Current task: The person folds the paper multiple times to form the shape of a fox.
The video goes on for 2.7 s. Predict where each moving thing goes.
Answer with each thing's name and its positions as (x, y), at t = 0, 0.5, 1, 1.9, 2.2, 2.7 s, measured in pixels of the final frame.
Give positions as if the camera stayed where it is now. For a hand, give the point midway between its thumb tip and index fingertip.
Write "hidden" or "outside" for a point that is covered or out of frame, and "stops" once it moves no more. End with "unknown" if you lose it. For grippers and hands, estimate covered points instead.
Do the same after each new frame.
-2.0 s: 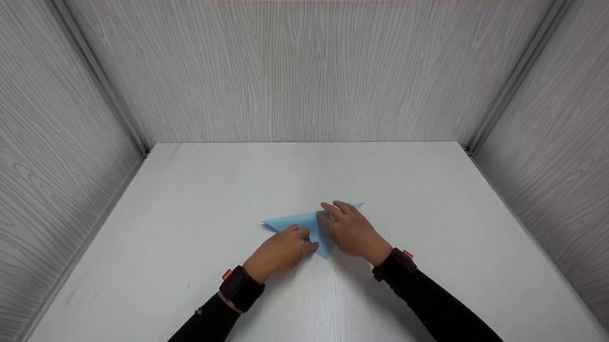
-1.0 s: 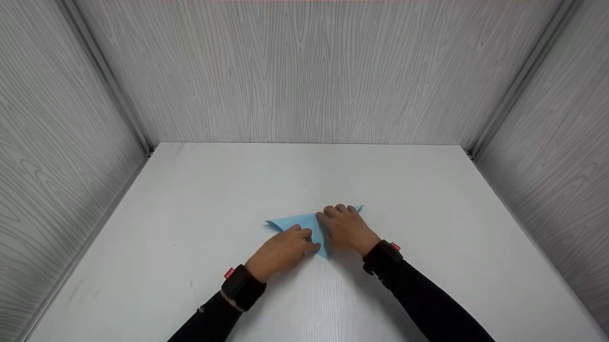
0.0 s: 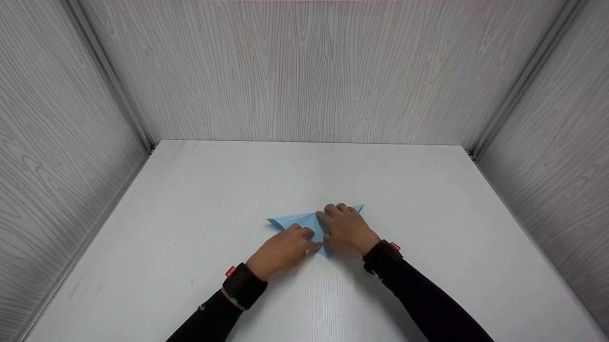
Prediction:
right hand: (319, 217) (321, 216) (334, 215) (350, 211) (351, 212) (366, 209)

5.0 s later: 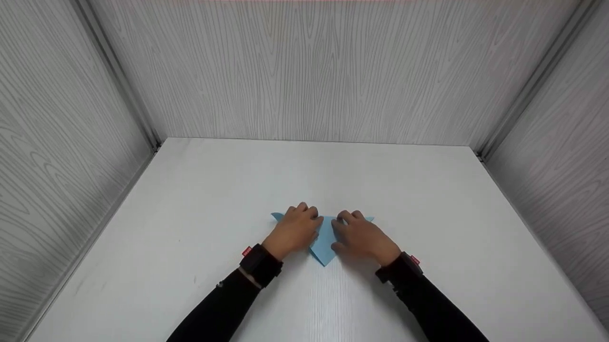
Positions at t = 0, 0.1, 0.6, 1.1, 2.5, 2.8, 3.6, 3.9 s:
left hand: (315, 220) (317, 219) (320, 217) (311, 216) (279, 216) (273, 216) (258, 214) (272, 208)

